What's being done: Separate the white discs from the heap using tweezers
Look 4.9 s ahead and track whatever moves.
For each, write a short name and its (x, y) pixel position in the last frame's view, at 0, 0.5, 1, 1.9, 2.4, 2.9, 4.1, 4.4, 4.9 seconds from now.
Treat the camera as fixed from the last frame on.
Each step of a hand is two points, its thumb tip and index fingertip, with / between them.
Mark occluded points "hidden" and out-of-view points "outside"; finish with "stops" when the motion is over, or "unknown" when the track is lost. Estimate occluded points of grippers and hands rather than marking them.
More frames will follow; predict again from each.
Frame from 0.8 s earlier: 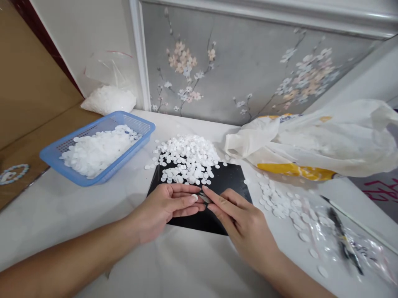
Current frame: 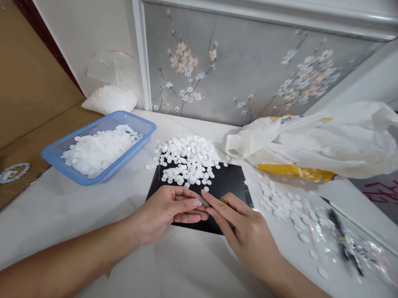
small metal tweezers: (206, 204) (206, 202) hidden hidden (220, 250) (225, 183) (227, 188) (206, 191) (200, 196)
white disc: hidden hidden (184, 197) (184, 197) (184, 197) (184, 197) (196, 198) (193, 193) (193, 195)
left hand: (203, 199)/(202, 201) (203, 200)/(202, 202) (182, 170)/(180, 177) (187, 196)/(184, 200) (181, 189)/(184, 187) (178, 174)/(175, 188) (199, 200)/(197, 199) (196, 193)/(192, 196) (197, 193)/(195, 197)
right hand: (214, 208)/(201, 191) (216, 207)/(202, 191) (245, 177)/(238, 158) (200, 251)/(180, 224) (196, 246)/(185, 251) (212, 179)/(213, 184) (213, 185)/(210, 184) (213, 195)/(201, 178) (208, 203)/(196, 186)

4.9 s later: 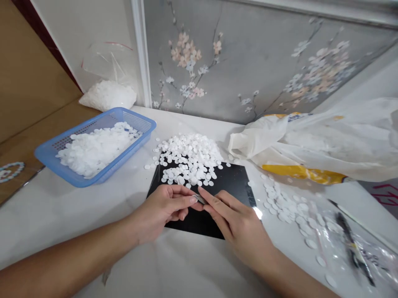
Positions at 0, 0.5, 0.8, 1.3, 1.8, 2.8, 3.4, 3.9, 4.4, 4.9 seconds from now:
small metal tweezers: (201, 199) (201, 201) (201, 201) (201, 203) (201, 204) (201, 200) (201, 203) (200, 202) (200, 201) (204, 214)

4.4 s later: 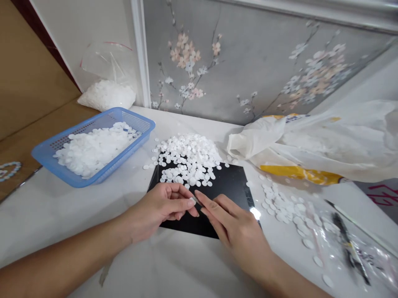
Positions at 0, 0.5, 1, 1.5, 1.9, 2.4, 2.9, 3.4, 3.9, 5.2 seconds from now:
small metal tweezers: (198, 202) (203, 215) (232, 202) (212, 195) (200, 192) (207, 221) (223, 203) (220, 210) (222, 206) (225, 203)
white disc: hidden hidden hidden hidden hidden hidden (209, 208) (201, 211) stops
left hand: (198, 201)/(193, 203) (196, 201)/(198, 203) (198, 201)/(199, 202) (198, 203)/(198, 204) (178, 172)/(174, 179) (182, 183)/(174, 189) (187, 210)/(182, 206) (188, 204)/(186, 212) (184, 196)/(179, 196) (184, 194)/(186, 193)
right hand: (207, 210)/(195, 192) (206, 212)/(195, 193) (215, 194)/(215, 198) (221, 194)/(213, 200) (211, 189)/(190, 175) (213, 214)/(194, 213) (207, 198)/(205, 201) (208, 207)/(206, 216) (209, 202)/(215, 212) (211, 206)/(214, 208)

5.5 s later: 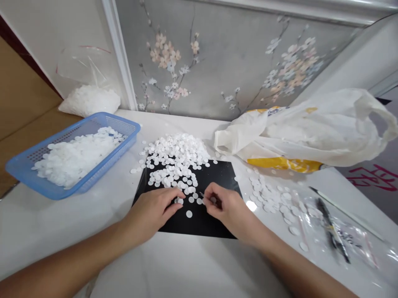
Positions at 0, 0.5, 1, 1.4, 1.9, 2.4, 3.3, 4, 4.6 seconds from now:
small metal tweezers: (210, 199) (210, 195) (212, 188) (207, 192) (205, 196) (253, 181) (211, 197) (206, 206) (202, 207)
left hand: (180, 201)/(183, 200) (178, 203)/(181, 198) (177, 194)/(172, 202) (171, 198)/(170, 196) (178, 203)/(179, 203) (181, 205)/(177, 214) (173, 196)/(182, 201) (179, 205)/(181, 208) (180, 207)/(180, 210)
right hand: (207, 201)/(209, 204) (200, 201)/(204, 203) (203, 192)/(204, 195) (201, 196)/(204, 199) (197, 201)/(198, 205) (239, 184)/(236, 190) (195, 195)/(197, 204) (194, 215)/(191, 213) (191, 218)/(193, 217)

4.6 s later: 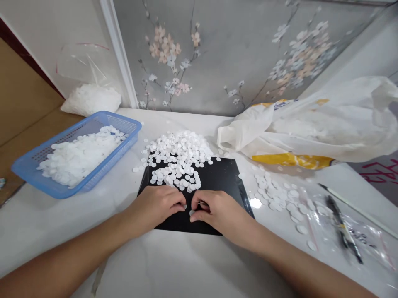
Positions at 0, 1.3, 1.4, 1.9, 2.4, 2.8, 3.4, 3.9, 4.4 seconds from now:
small metal tweezers: (204, 205) (210, 208) (210, 201) (212, 195) (208, 199) (211, 193) (213, 195) (207, 202) (208, 205)
left hand: (183, 205)/(182, 208) (173, 199)/(169, 201) (176, 203)/(171, 204) (184, 208)/(185, 212) (182, 204)/(189, 202) (184, 202)/(185, 202) (183, 194)/(183, 199) (186, 200)/(183, 207) (179, 197)/(185, 200)
right hand: (193, 216)/(195, 215) (197, 211)/(198, 215) (198, 204)/(199, 208) (198, 200)/(199, 204) (197, 203)/(201, 208) (198, 193)/(202, 200) (201, 203)/(203, 206) (190, 205)/(194, 208) (195, 205)/(197, 211)

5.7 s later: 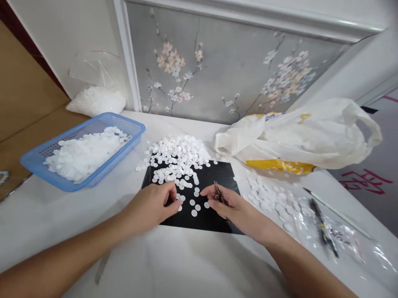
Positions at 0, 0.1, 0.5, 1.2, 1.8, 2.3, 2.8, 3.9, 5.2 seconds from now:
small metal tweezers: (220, 197) (220, 199) (222, 198) (197, 200) (193, 203) (194, 203) (195, 205) (217, 207) (212, 206)
white disc: hidden hidden hidden (188, 202) (189, 202) (189, 203) (189, 203) (194, 211) (195, 210)
left hand: (178, 200)/(172, 201) (181, 206)/(175, 203) (186, 205)/(180, 207) (191, 201)/(192, 205) (194, 202)/(194, 205) (194, 202)/(194, 206) (194, 202)/(194, 207) (198, 210)/(202, 214) (196, 214)/(197, 210)
right hand: (208, 198)/(203, 197) (207, 198)/(201, 197) (208, 194)/(205, 198) (201, 203)/(191, 188) (198, 210)/(189, 192) (198, 210)/(189, 193) (200, 206)/(189, 196) (198, 202)/(201, 205) (201, 210)/(201, 213)

